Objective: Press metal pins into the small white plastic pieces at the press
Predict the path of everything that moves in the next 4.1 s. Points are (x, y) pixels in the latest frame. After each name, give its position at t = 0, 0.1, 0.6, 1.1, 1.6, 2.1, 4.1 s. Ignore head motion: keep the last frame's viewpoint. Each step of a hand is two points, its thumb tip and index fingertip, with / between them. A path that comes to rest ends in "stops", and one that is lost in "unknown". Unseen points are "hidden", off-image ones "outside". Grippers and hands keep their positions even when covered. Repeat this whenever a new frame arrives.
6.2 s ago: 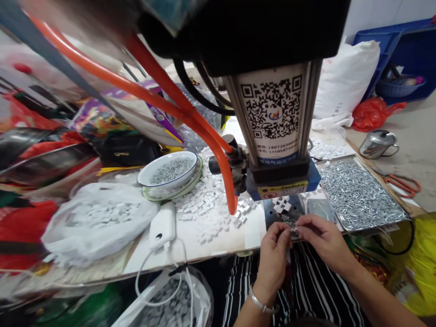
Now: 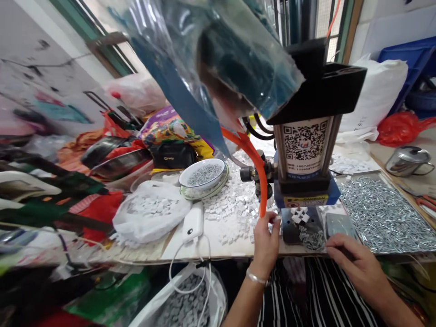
cluster of white plastic pieces: (300, 215) (300, 215) (300, 215) (300, 215) (299, 215) (298, 215) (263, 225)
small white plastic piece: (277, 219) (290, 229) (306, 241) (303, 233) hidden hidden hidden
left hand: (281, 220)/(281, 219) (290, 228)/(288, 226) (308, 245)/(303, 240) (306, 236)/(304, 237) (299, 215)/(296, 210) (301, 215)/(299, 209) (255, 222)/(261, 216)
right hand: (328, 250)/(326, 254) (316, 245)/(313, 251) (310, 237)/(309, 242) (313, 243)/(300, 234) (308, 210)/(304, 210) (305, 210)/(300, 209) unknown

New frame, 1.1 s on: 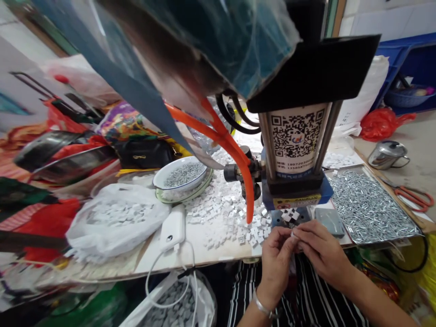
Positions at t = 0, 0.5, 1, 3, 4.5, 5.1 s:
cluster of white plastic pieces: (290, 215) (289, 214) (288, 214) (251, 228) hidden hidden
left hand: (297, 236)/(294, 237) (289, 215)/(286, 209) (291, 214)/(289, 208) (243, 226)/(249, 219) (237, 242)/(241, 238) (292, 213)/(296, 210)
right hand: (304, 244)/(291, 236) (298, 208)/(294, 209) (295, 209)/(289, 208) unknown

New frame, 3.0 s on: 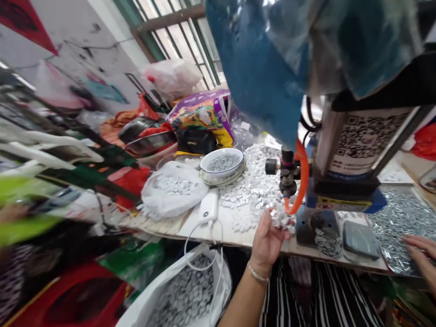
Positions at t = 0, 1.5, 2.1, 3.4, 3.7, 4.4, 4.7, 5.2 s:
left hand: (272, 214)/(276, 210) (260, 229)/(264, 227) (320, 215)/(323, 213) (327, 254)/(329, 253) (321, 244)/(324, 244) (334, 244)/(328, 243) (326, 248)/(325, 244) (283, 222)/(286, 221)

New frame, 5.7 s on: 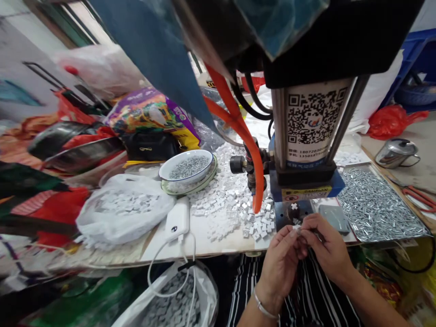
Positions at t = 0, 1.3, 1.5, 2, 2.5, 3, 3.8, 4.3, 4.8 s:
small white plastic piece: (296, 228) (294, 205) (293, 206) (291, 206) (293, 204) (293, 205) hidden hidden hidden
left hand: (298, 231)/(298, 238) (298, 207)/(296, 203) (298, 208)/(297, 202) (296, 210)/(294, 204) (298, 206)/(298, 204) (298, 205)/(299, 204) (289, 199)/(292, 202) (293, 218)/(291, 219) (295, 212)/(290, 218)
right hand: (306, 231)/(303, 237) (300, 204)/(295, 203) (299, 206)/(290, 204) (299, 208)/(290, 207) (321, 218)/(310, 208) (337, 235)/(330, 225) (357, 215)/(355, 208) (351, 213)/(348, 201) (354, 197)/(353, 191)

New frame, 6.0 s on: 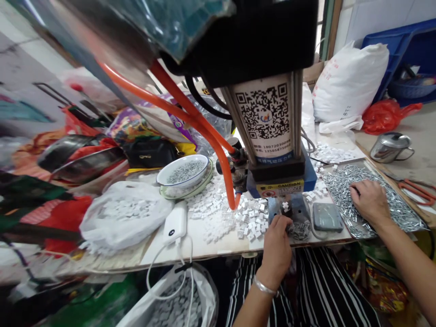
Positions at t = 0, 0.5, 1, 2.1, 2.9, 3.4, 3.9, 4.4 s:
left hand: (282, 230)/(295, 226) (282, 229)/(293, 223) (283, 236)/(294, 233) (301, 230)/(303, 221) (288, 250)/(297, 225) (292, 238)/(300, 230) (278, 235)/(287, 220) (282, 229)/(295, 216)

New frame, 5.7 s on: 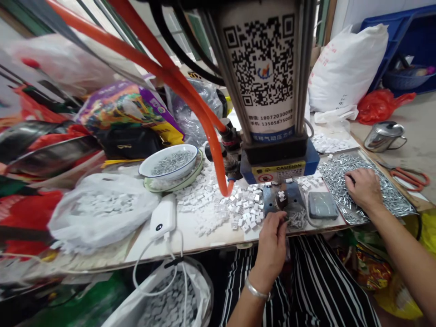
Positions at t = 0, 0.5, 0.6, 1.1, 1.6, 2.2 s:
left hand: (283, 224)/(289, 218) (292, 230)/(295, 222) (286, 228)/(288, 218) (283, 231)/(283, 214) (290, 234)/(286, 216) (292, 230)/(297, 225)

